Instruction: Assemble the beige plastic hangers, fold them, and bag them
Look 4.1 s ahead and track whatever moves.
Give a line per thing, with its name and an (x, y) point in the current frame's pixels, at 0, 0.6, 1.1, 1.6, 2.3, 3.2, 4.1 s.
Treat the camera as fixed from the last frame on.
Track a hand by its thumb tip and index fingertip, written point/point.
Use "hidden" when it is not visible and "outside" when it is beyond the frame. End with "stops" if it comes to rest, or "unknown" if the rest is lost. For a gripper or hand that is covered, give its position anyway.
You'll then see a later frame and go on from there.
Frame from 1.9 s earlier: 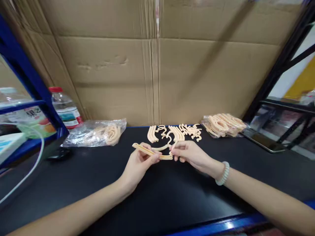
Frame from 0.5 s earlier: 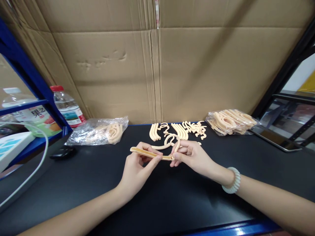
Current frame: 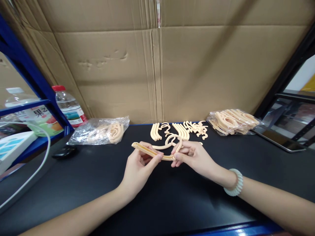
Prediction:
beige plastic hanger hook: (180, 143) (180, 144) (176, 145) (167, 144) (168, 141) (165, 152) (168, 142)
beige plastic hanger arm: (177, 129) (177, 129) (177, 129) (177, 128) (179, 127) (181, 143) (185, 148)
left hand: (162, 155)/(153, 153) (163, 156)/(154, 153) (164, 155)/(157, 150) (170, 161)/(168, 161) (169, 158)/(167, 157) (173, 166)/(170, 163) (170, 159)/(169, 158)
right hand: (171, 154)/(173, 155) (170, 155)/(173, 157) (170, 152)/(171, 155) (180, 135)/(178, 135) (192, 123)/(189, 127) (174, 159)/(174, 152) (176, 156)/(180, 148)

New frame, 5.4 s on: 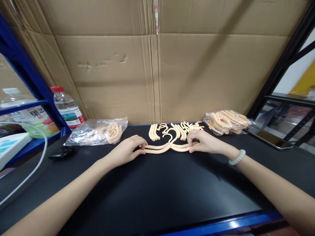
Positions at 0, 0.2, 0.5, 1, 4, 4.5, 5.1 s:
left hand: (146, 151)/(144, 152) (145, 150)/(145, 152) (144, 148)/(145, 152) (148, 148)/(151, 153) unknown
right hand: (187, 151)/(192, 148) (188, 151)/(193, 148) (190, 149)/(192, 148) (193, 149)/(193, 146) (192, 140)/(188, 139) (191, 140)/(189, 139) (182, 132)/(180, 133)

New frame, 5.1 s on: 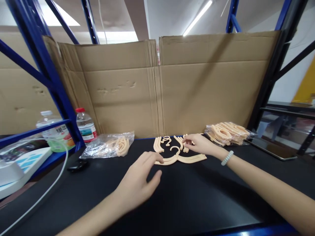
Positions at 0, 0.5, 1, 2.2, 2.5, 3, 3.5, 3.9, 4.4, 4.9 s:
beige plastic hanger arm: (155, 145) (155, 145) (152, 144) (159, 165) (158, 163) (156, 163) (159, 171) (159, 171) (160, 173) (160, 169)
beige plastic hanger hook: (166, 138) (165, 140) (165, 139) (179, 150) (183, 149) (182, 150) stops
left hand: (158, 170)/(164, 165) (155, 145)/(153, 142) (153, 145)/(151, 141) (172, 168)/(163, 168) (171, 167)/(163, 166) (170, 166)/(163, 165) (171, 171)/(166, 173) (172, 171)/(167, 174) stops
right hand: (184, 144)/(183, 144) (164, 140)/(163, 136) (164, 136)/(163, 133) (179, 159)/(176, 146) (178, 156)/(180, 158) (177, 163)/(178, 162) (177, 165)/(176, 166) stops

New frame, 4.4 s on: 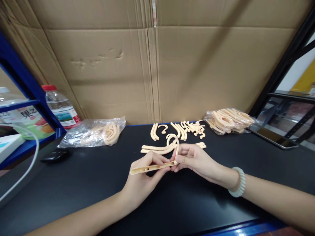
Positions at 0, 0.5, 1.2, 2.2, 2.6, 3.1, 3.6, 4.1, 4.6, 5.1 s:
beige plastic hanger arm: (153, 168) (152, 163) (150, 158) (146, 156) (144, 156) (143, 157) (145, 159) (145, 158) (139, 152) (153, 151)
beige plastic hanger hook: (177, 141) (179, 142) (171, 141) (169, 139) (166, 140) (164, 150) (164, 155) (165, 145) (156, 135) (174, 133)
beige plastic hanger arm: (176, 128) (176, 128) (176, 128) (179, 130) (174, 129) (180, 137) (179, 143) (174, 144) (183, 146) (189, 153)
left hand: (169, 166)/(165, 170) (170, 164)/(164, 168) (172, 164)/(159, 162) (170, 161)/(169, 156) (170, 162)/(167, 159) (171, 162)/(167, 160) (171, 165)/(167, 163) (170, 164)/(167, 162) (163, 154)/(160, 154) (156, 153)/(153, 148)
right hand: (174, 159)/(174, 160) (172, 158)/(174, 159) (173, 149)/(173, 153) (182, 125)/(179, 127) (189, 130)/(187, 127) (173, 158)/(171, 149) (173, 162)/(171, 157) (170, 164)/(169, 159) (185, 148)/(185, 142) (198, 151)/(197, 150)

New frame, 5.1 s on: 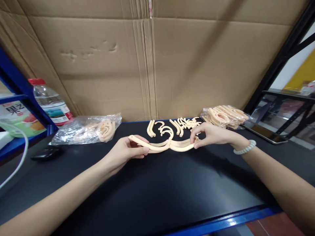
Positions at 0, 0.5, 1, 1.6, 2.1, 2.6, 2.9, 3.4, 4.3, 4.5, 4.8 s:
beige plastic hanger arm: (149, 147) (156, 159) (155, 155) (154, 149) (153, 148) (153, 147) (154, 147) (155, 148) (155, 149) (152, 149) (152, 149)
beige plastic hanger hook: (170, 130) (172, 137) (170, 136) (169, 132) stops
left hand: (152, 149)/(149, 145) (151, 159)/(152, 161) (150, 155)/(151, 157) (147, 148)/(151, 149) (146, 147)/(151, 146) (145, 147)/(150, 143) (143, 145)/(148, 140) (144, 147)/(151, 142) (144, 147)/(150, 144) (144, 146)/(149, 143) (142, 136)/(146, 133)
right hand: (194, 147)/(193, 146) (196, 149)/(195, 149) (192, 146)/(193, 146) (189, 144)/(189, 143) (188, 143)/(189, 141) (192, 142)/(188, 140) (192, 140)/(187, 134) (193, 142)/(188, 138) (192, 141)/(188, 139) (192, 141)/(188, 137) (184, 129)/(181, 130)

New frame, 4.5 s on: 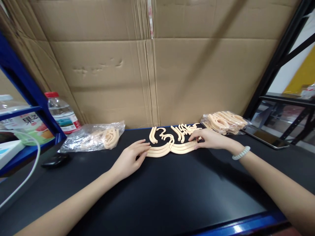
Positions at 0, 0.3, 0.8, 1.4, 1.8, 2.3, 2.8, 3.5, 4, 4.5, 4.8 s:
beige plastic hanger arm: (151, 136) (151, 136) (148, 134) (141, 126) (159, 145) (153, 150) (152, 155) (158, 161) (157, 155) (157, 154) (154, 152)
beige plastic hanger hook: (164, 129) (164, 129) (161, 129) (177, 124) (175, 128) (179, 138) (178, 137) (174, 138) (177, 139) (171, 142) (166, 142)
left hand: (147, 152)/(152, 149) (145, 143)/(148, 139) (149, 131)/(147, 129) (145, 128)/(143, 127) (162, 146)/(162, 144) (160, 153)/(157, 151) (162, 158)/(162, 156) (164, 163)/(168, 159) (165, 160)/(165, 154) (173, 162)/(167, 152) (171, 161)/(167, 158)
right hand: (193, 147)/(190, 143) (185, 135)/(182, 136) (157, 131)/(156, 128) (178, 119)/(175, 119) (180, 136)/(176, 134) (174, 148)/(175, 147) (173, 149)/(173, 151) (173, 155)/(172, 156) (172, 153)/(172, 155) (170, 157)/(170, 157) (180, 138)/(178, 138)

